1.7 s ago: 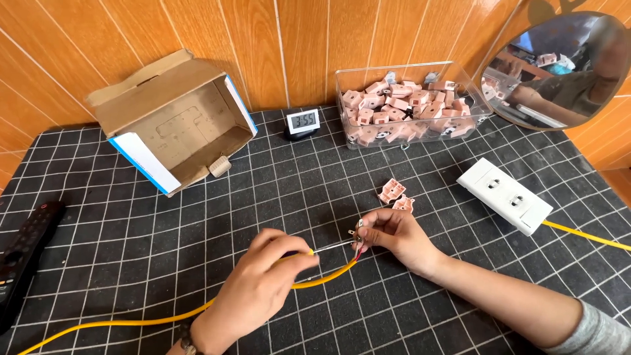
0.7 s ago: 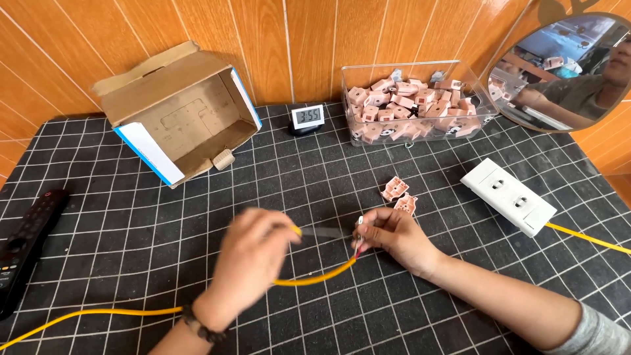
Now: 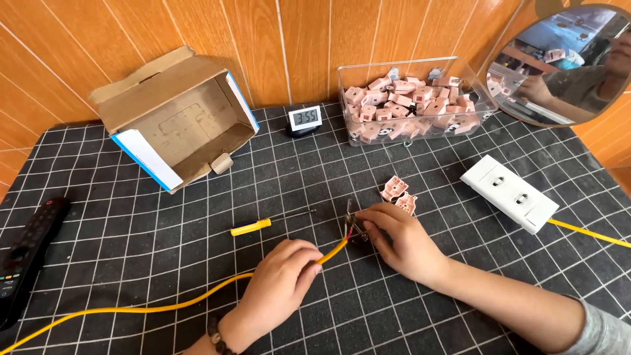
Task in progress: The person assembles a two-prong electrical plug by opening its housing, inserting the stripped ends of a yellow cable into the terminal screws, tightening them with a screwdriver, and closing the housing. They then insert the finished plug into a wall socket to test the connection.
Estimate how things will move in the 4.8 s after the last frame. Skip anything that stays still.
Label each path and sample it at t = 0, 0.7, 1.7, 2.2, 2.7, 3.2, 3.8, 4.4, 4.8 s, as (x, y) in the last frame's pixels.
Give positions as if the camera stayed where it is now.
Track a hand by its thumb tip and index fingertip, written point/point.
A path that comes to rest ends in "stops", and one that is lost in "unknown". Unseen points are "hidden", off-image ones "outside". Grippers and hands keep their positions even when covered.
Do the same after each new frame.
yellow-handled screwdriver: (264, 224) (264, 224) (264, 224) (264, 224) (264, 224) (264, 224) (268, 215) (297, 244) (296, 246)
yellow cable: (207, 294) (203, 297) (208, 303) (211, 300) (207, 300) (200, 290) (159, 304) (188, 297) (190, 296)
metal plug prongs: (350, 216) (347, 209) (360, 214) (361, 216) (359, 219) (358, 221) (359, 221) (358, 225) (356, 227)
left hand: (318, 265)/(321, 261) (317, 262)/(320, 254) (322, 272)/(334, 253) (320, 271)/(337, 253) (315, 269)/(332, 250) (313, 265)/(326, 250) (255, 224)/(264, 207) (292, 246)/(297, 243) (288, 244)/(298, 248)
right hand: (366, 227)/(356, 215) (360, 230)/(355, 226) (371, 213)/(360, 210) (370, 218)/(366, 217) (367, 224)/(365, 218) (365, 224)/(360, 221) (366, 228)/(357, 224) (363, 231)/(355, 226) (363, 233)/(353, 230)

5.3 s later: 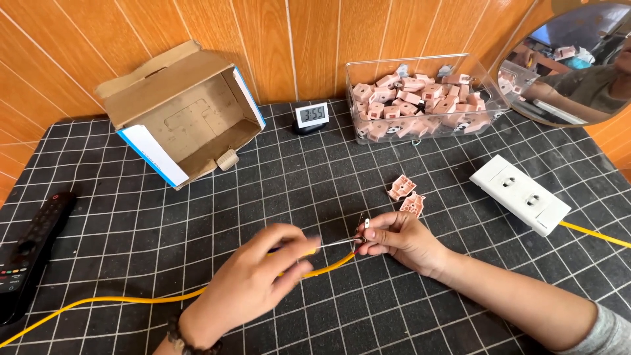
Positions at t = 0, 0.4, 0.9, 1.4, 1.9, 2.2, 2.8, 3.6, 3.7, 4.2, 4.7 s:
yellow-handled screwdriver: (312, 250) (306, 254) (311, 252) (278, 219) stops
yellow cable: (193, 295) (194, 294) (196, 294) (170, 306) (205, 312) (207, 311) (207, 312) (211, 346) (212, 347) (217, 349) (230, 350)
metal plug prongs: (363, 228) (363, 228) (364, 230) (365, 224) (366, 230) (349, 214) (350, 208) (365, 223) (366, 223) (368, 230) (366, 229)
pink plug housing half: (412, 204) (412, 204) (412, 204) (412, 204) (412, 204) (412, 212) (396, 209) (367, 230) (367, 231) (368, 236) (367, 240)
left hand: (306, 264)/(319, 245) (306, 265)/(308, 227) (308, 260)/(309, 244) (268, 229)/(277, 225) (336, 285)/(332, 282) (330, 272)/(330, 269) (329, 269)/(324, 267) (336, 282)/(350, 259) (336, 283)/(351, 259) (337, 289)/(353, 265) (334, 301)/(358, 272)
right hand: (368, 235)/(359, 231) (369, 234)/(360, 230) (369, 234)/(360, 230) (366, 227)/(358, 225) (376, 248)/(366, 237) (427, 210)/(409, 218) (387, 216)/(391, 216) (365, 248)/(350, 219) (364, 250)/(348, 220) (363, 246)/(347, 229) (366, 235)/(345, 229)

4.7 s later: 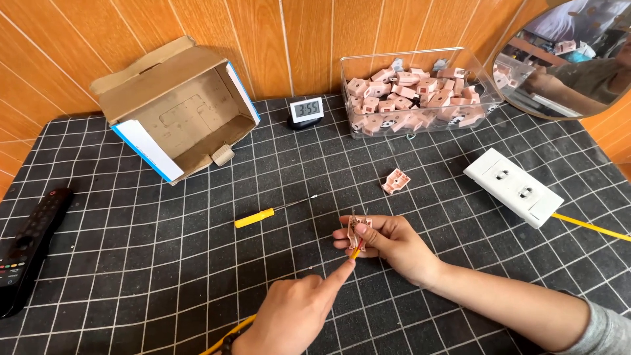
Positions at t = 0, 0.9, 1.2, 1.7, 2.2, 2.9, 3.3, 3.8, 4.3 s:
yellow cable: (225, 338) (287, 336) (214, 321) (241, 316) (269, 311) (273, 309) (247, 318) (207, 331) (160, 347)
metal plug prongs: (359, 221) (345, 256) (356, 226) (355, 226) (353, 226) (355, 226) hidden hidden hidden
pink plug housing half: (359, 232) (345, 265) (355, 239) (355, 240) (354, 242) (355, 240) (356, 241) (358, 242) (359, 245)
pink plug housing half: (395, 181) (395, 181) (395, 181) (395, 181) (361, 209) (314, 247) (362, 245) (357, 235) (358, 240)
left hand: (328, 292)/(351, 263) (334, 257)/(332, 252) (323, 292)/(348, 255) (370, 250)/(375, 247) (371, 187)/(380, 181) (318, 257)/(315, 248) (363, 270)/(364, 242) (353, 255)/(358, 233) (354, 250)/(358, 231)
right hand: (358, 227)/(339, 221) (338, 269)/(336, 282) (353, 234)/(337, 240) (367, 251)/(364, 258) (351, 237)/(340, 248) (353, 235)/(338, 246) (352, 240)/(344, 253) (359, 252)/(338, 242) (350, 250)/(343, 250)

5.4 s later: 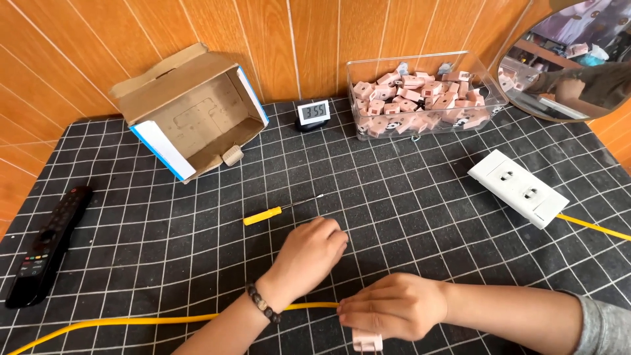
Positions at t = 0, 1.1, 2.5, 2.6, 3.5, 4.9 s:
yellow-handled screwdriver: (275, 211) (275, 211) (327, 222) (328, 220) (332, 233) (324, 226)
yellow cable: (192, 319) (211, 306) (184, 296) (189, 295) (222, 286) (216, 289)
metal plug prongs: hidden (354, 222) (371, 187) (371, 187) (369, 192) (367, 191)
pink plug housing half: (368, 343) (360, 239) (373, 204) stops
pink plug housing half: (367, 340) (356, 236) (370, 201) (371, 201) (368, 206) (366, 206)
left hand: (344, 244)/(338, 246) (350, 246)/(349, 208) (321, 236)/(334, 218) (327, 235)/(332, 215) (342, 248)/(353, 225) (327, 236)/(315, 217)
right hand: (365, 329)/(341, 317) (349, 256)/(339, 229) (367, 214)/(367, 211) (366, 212)/(369, 210) (362, 220)/(373, 218) (361, 217)/(369, 216)

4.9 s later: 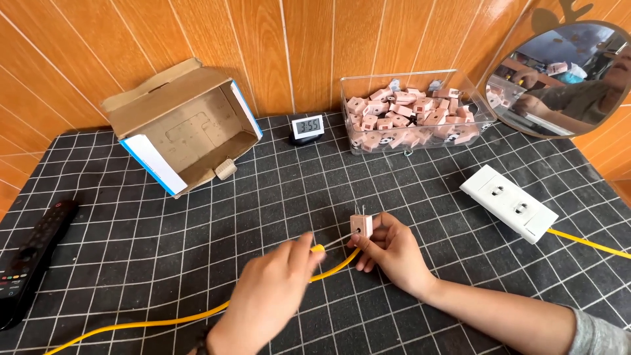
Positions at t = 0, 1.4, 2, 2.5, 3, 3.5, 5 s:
yellow-handled screwdriver: (317, 248) (321, 253) (318, 248) (310, 250) (319, 262) (321, 251) (258, 228)
yellow cable: (205, 315) (208, 316) (207, 316) (204, 305) (209, 303) (213, 301) (221, 347)
metal plug prongs: (361, 210) (359, 212) (360, 211) (372, 200) (369, 207) (364, 215) (382, 275)
pink plug housing half: (366, 226) (365, 229) (367, 226) (372, 215) (370, 219) (368, 229) (380, 303)
pink plug housing half: (360, 226) (359, 229) (361, 226) (369, 214) (367, 219) (363, 229) (375, 303)
left hand: (321, 258)/(309, 237) (319, 266)/(323, 244) (310, 255)/(326, 242) (315, 259)/(320, 243) (316, 255)/(333, 278) (322, 261)/(320, 245) (378, 321)/(380, 300)
right hand: (355, 236)/(363, 235) (355, 240)/(363, 239) (358, 235)/(363, 235) (363, 225)/(370, 219) (360, 232)/(376, 228) (356, 241)/(370, 241) (384, 294)/(364, 302)

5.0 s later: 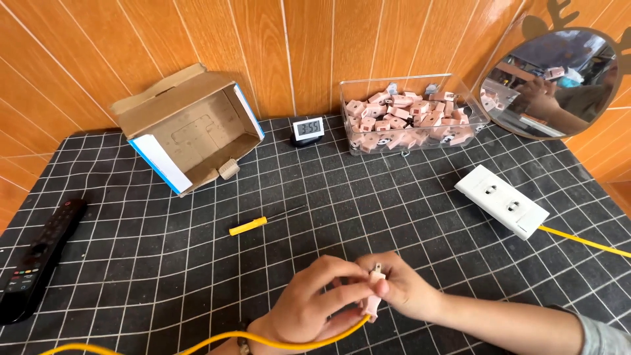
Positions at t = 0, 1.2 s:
white two-outlet socket: (502, 201) (378, 295)
left hand: (373, 312)/(375, 290) (357, 297)/(357, 280)
right hand: (379, 285)/(361, 295) (370, 329)/(364, 260)

